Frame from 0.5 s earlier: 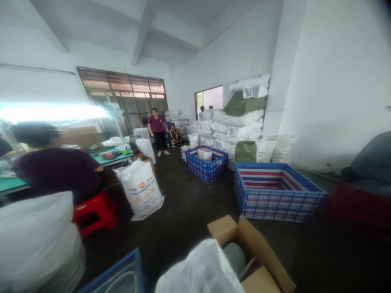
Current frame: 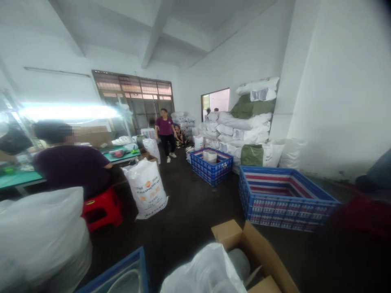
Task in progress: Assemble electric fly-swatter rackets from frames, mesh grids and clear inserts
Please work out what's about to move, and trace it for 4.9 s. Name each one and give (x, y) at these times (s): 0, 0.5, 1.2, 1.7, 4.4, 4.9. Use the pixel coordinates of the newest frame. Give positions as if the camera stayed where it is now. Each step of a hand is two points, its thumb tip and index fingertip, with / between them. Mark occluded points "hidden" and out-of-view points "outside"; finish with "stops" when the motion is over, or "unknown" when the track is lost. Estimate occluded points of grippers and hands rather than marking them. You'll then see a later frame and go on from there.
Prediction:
white plastic bag of racket frames: (205, 273) (205, 273) (205, 273) (209, 260) hidden hidden
left hand: (230, 257)/(231, 248) outside outside outside unknown

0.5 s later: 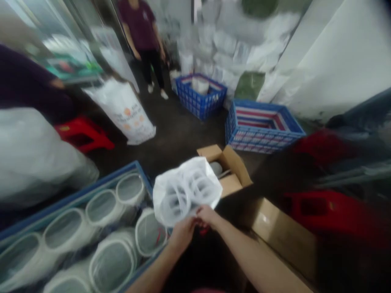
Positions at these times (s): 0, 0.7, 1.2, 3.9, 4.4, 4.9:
white plastic bag of racket frames: (186, 191) (186, 191) (187, 172) hidden hidden (216, 214)
red tie string: (200, 223) (199, 227) (201, 225) hidden hidden (208, 223)
left hand: (199, 222)/(200, 220) (203, 229)/(200, 238) (186, 216)/(185, 216) unknown
right hand: (193, 213)/(194, 212) (203, 233)/(203, 234) (197, 229)/(199, 226) unknown

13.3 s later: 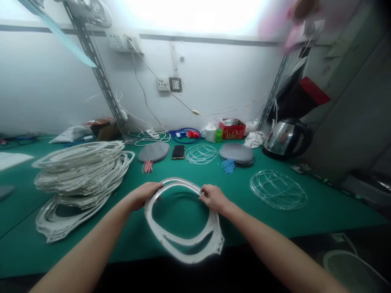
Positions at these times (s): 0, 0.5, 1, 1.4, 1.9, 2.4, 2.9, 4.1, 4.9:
white oval racket frame: (182, 223) (169, 208) (171, 211) (173, 213) (179, 189) (179, 189) (179, 189) (179, 189) (170, 212)
white oval racket frame: (185, 214) (225, 201) (231, 206) (225, 206) (221, 205) (220, 199) stops
metal mesh grid with blue wire: hidden hidden hidden hidden hidden hidden (235, 149) (186, 173) (173, 211)
left hand: (164, 182)/(165, 190) (150, 184)/(142, 179) unknown
right hand: (201, 196)/(201, 192) (243, 191)/(245, 191) (249, 196)/(248, 194) (241, 191)/(241, 191) (233, 182)/(232, 183) (234, 172)/(233, 175) (245, 163)/(244, 163) (207, 168)/(212, 161) (190, 207)/(193, 201)

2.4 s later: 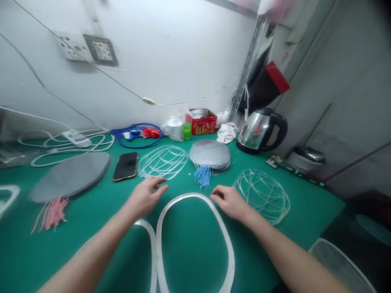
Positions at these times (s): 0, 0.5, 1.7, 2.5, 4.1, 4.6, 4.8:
white oval racket frame: (116, 267) (116, 267) (116, 267) outside (111, 289) stops
metal mesh grid with blue wire: hidden (210, 152) (128, 228) outside (106, 290) (113, 281) (113, 281)
clear ribbed plastic insert: (163, 162) (163, 162) (163, 162) (163, 162) (163, 162) (150, 189) (141, 204)
left hand: (164, 185)/(163, 184) (207, 168)/(203, 176) (20, 257)/(54, 238) outside/(60, 284) outside unknown
right hand: (212, 195)/(211, 197) (224, 176)/(223, 176) (167, 220)/(178, 194) outside/(148, 290) (130, 257)/(136, 250) unknown

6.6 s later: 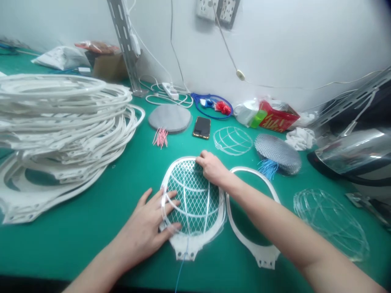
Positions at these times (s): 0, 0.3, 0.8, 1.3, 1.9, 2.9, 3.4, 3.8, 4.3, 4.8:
white oval racket frame: (192, 203) (192, 203) (192, 203) (192, 203) (192, 203) (192, 203) (189, 185) stops
metal mesh grid with blue wire: (192, 199) (192, 199) (192, 199) (192, 199) (192, 199) (192, 199) (189, 182) stops
clear ribbed plastic insert: (194, 201) (195, 198) (195, 205) (195, 196) (193, 211) (195, 217) (192, 203) (186, 203) (189, 200) (193, 204)
left hand: (178, 222)/(181, 202) (165, 235)/(169, 223) (179, 241)/(182, 244) unknown
right hand: (204, 162)/(197, 163) (207, 164)/(198, 162) (207, 164)/(199, 162) (207, 164)/(200, 162) (191, 242)/(192, 245) (194, 240)/(198, 244) (207, 250)/(204, 244) (211, 247)/(205, 245) (211, 250)/(202, 242) (214, 251)/(206, 248)

